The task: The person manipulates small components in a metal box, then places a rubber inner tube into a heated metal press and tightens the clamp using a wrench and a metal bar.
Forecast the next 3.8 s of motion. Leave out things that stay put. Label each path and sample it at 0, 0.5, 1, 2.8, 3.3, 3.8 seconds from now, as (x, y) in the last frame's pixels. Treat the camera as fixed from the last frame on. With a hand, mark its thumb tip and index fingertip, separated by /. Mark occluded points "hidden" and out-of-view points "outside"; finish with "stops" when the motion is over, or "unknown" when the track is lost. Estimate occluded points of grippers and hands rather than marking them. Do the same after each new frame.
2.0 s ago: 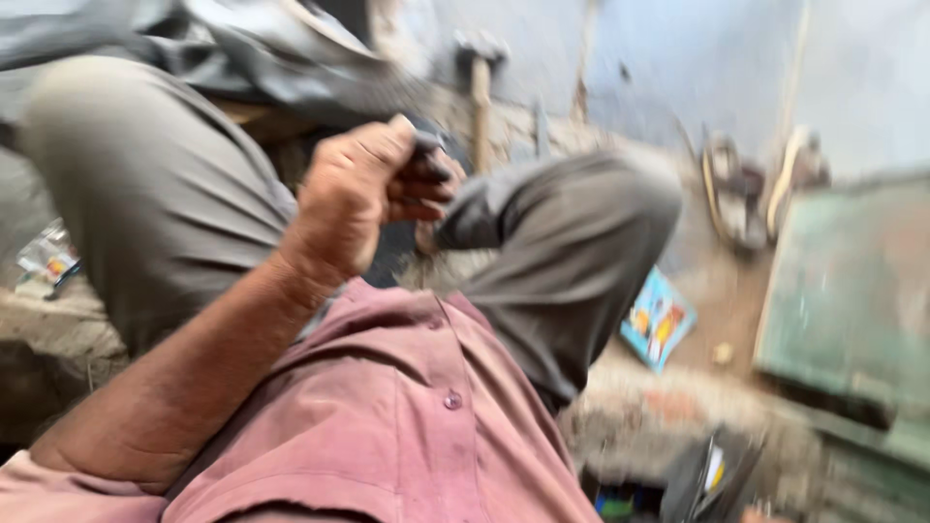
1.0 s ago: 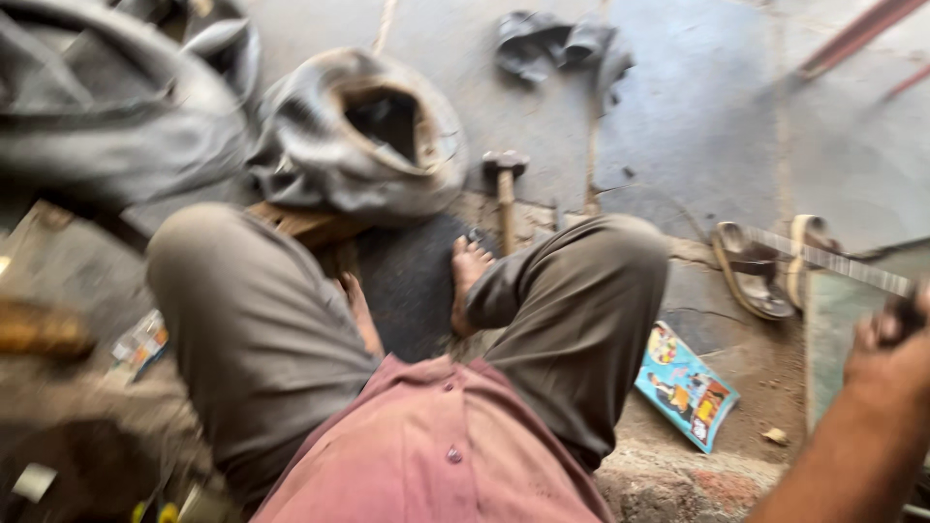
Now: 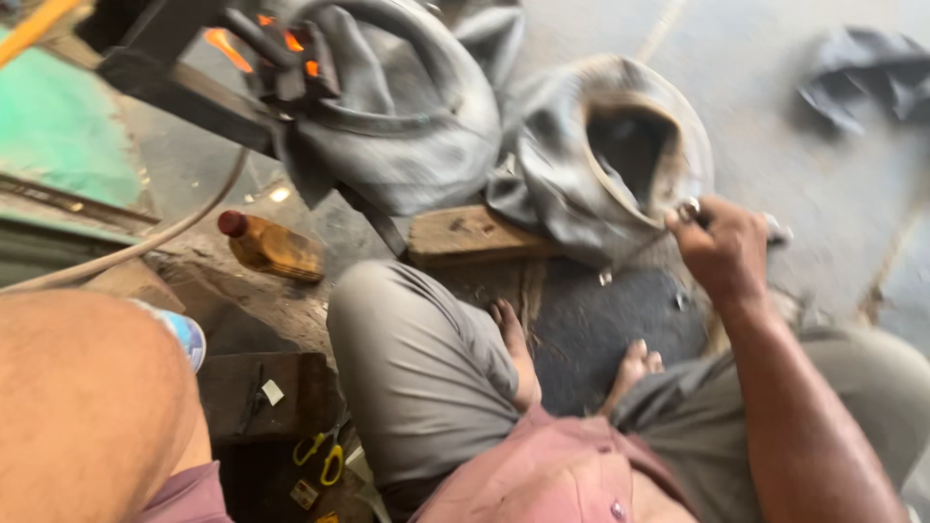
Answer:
steel ring wrench: (647, 245) (575, 255) (565, 244) (507, 241) stops
grey rubber inner tube with valve stem: (407, 131) (407, 131) (407, 131) (423, 191) (427, 189) (431, 186)
right hand: (661, 210)/(670, 215) (594, 225)/(596, 236) (586, 208)/(587, 216) (575, 205)/(548, 179) (562, 210)/(548, 184) (555, 222)/(553, 213)

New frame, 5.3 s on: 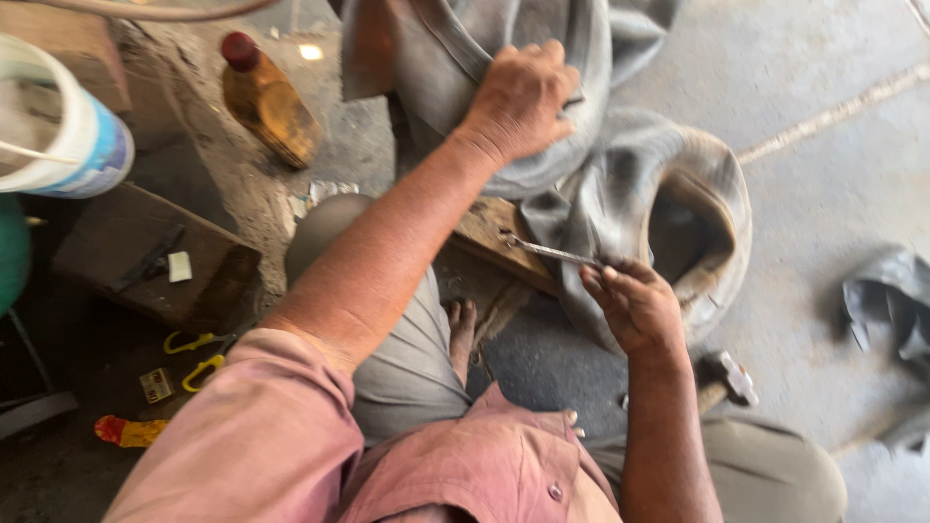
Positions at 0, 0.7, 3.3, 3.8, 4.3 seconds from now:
grey rubber inner tube with valve stem: (465, 73) (527, 157) hidden hidden (519, 158)
small metal nut: hidden (626, 259) (641, 256) (641, 248) hidden
right hand: (611, 271)/(608, 260) (631, 261)/(631, 240) (650, 262)/(641, 237) (649, 253)/(643, 239) (646, 259)/(638, 249)

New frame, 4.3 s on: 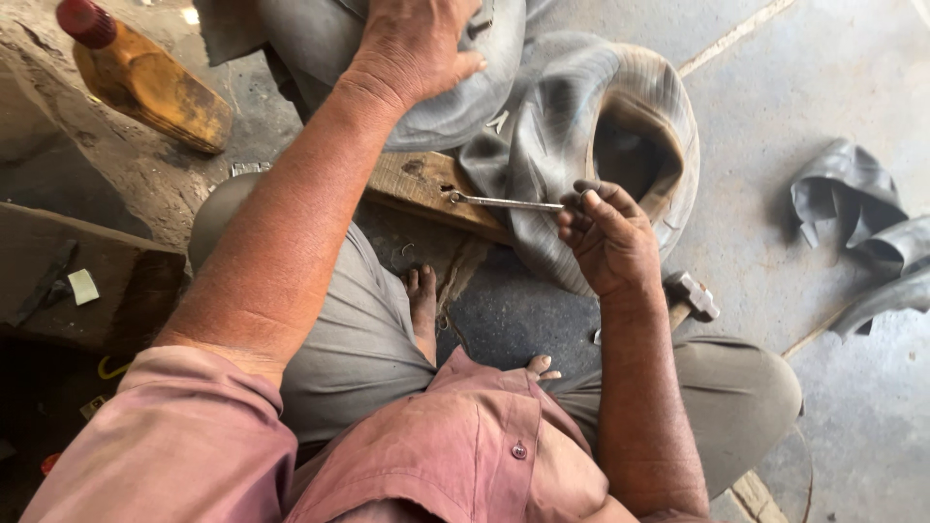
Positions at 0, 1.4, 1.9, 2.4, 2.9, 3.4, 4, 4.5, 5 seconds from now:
grey rubber inner tube with valve stem: (450, 105) (359, 62) (360, 46) (363, 44) (366, 37) (369, 41) (454, 109) (402, 82) (402, 82)
small metal nut: hidden (533, 159) (498, 71) (492, 67) (495, 65) (484, 60) hidden hidden hidden
left hand: (482, 61)/(465, 11) (459, 70)/(464, 34) (473, 74)/(470, 39) (477, 75)/(475, 44) (484, 76)/(480, 44) (484, 75)/(480, 41) (494, 57)/(490, 10) (402, 7)/outside (485, 317)/(471, 295)
right hand: (594, 197)/(586, 188) (544, 163)/(541, 151) (507, 81)/(508, 65) (502, 74)/(501, 60) (494, 77)/(496, 62) (487, 68)/(489, 62) (568, 220)/(566, 209) (533, 245)/(532, 241) (531, 255)/(528, 248)

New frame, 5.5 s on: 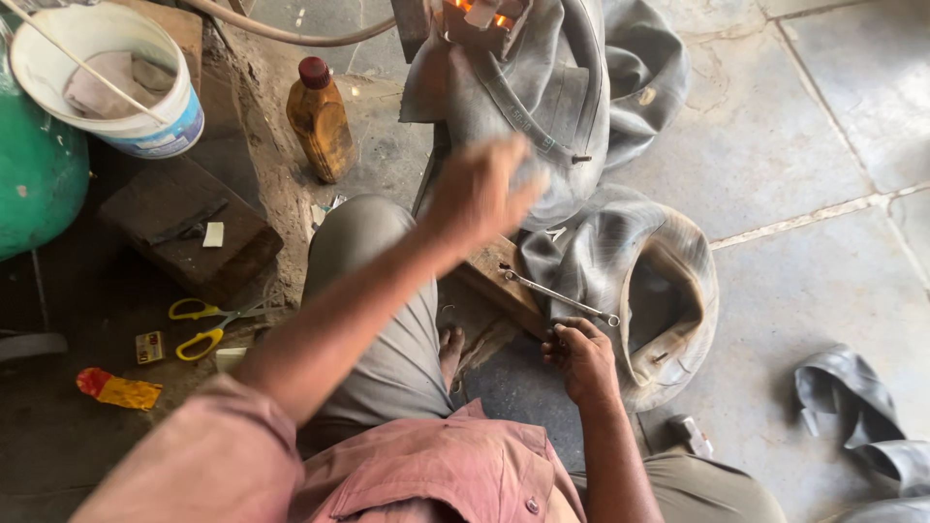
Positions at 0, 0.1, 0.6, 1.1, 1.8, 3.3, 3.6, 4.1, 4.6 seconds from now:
grey rubber inner tube with valve stem: (535, 128) (535, 128) (557, 138) (571, 126) (564, 122) (548, 154) stops
left hand: (544, 176)/(521, 171) (551, 119)/(530, 115) (554, 117)/(541, 100) (553, 122)/(542, 108) (549, 115)/(540, 92) (555, 98)/(533, 83) (548, 91)/(528, 77) stops
right hand: (562, 326)/(558, 321) (567, 314)/(562, 313) (624, 90)/(616, 102) (570, 15)/(583, 12) outside/(586, 11) (606, 107)/(594, 87) (597, 120)/(594, 94) (603, 123)/(603, 114) (601, 136)/(599, 128)

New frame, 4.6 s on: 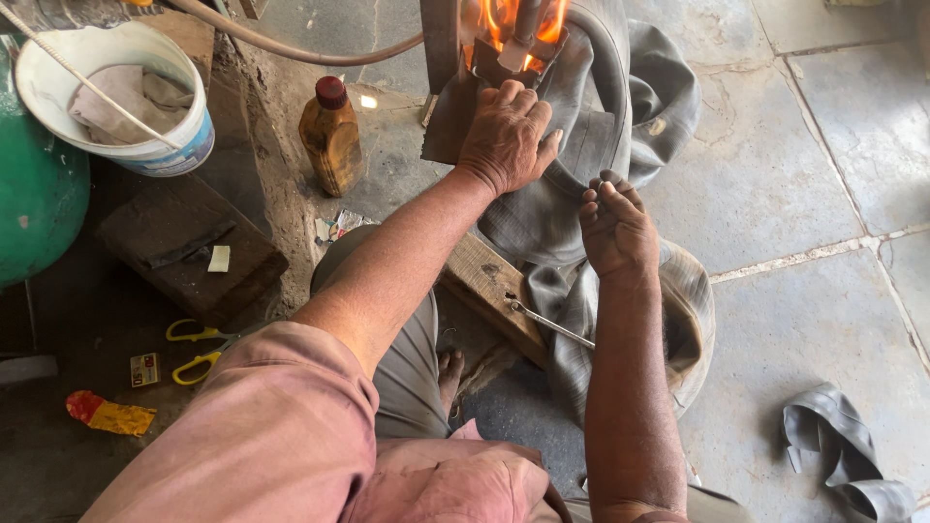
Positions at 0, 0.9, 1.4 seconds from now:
grey rubber inner tube with valve stem: (549, 206) (569, 183) (585, 163)
left hand: (558, 135)/(538, 118) (576, 125)/(554, 110) (531, 89)/(507, 94)
right hand: (610, 187)/(609, 177) (580, 207)/(588, 197) (585, 212)/(593, 206)

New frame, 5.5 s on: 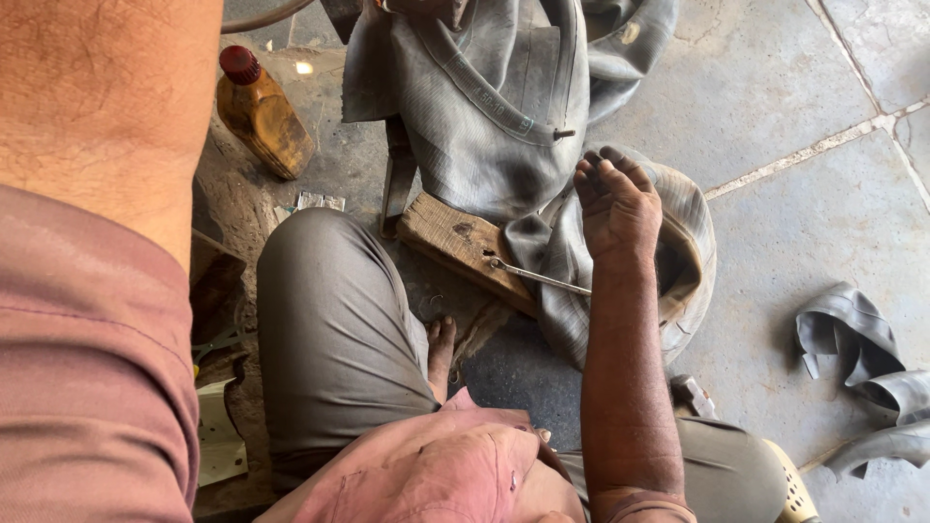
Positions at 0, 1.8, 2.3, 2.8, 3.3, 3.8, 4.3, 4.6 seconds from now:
grey rubber inner tube with valve stem: (501, 116) (501, 116) (501, 116) (501, 116) (569, 142) (551, 133) (491, 120) (481, 120)
right hand: (606, 164)/(609, 153) (613, 156)/(613, 157) (600, 258)/(596, 258) (589, 304)/(588, 292) (589, 316)/(585, 303) (584, 305)/(579, 291) (575, 302)/(574, 287) (585, 294)/(585, 280)

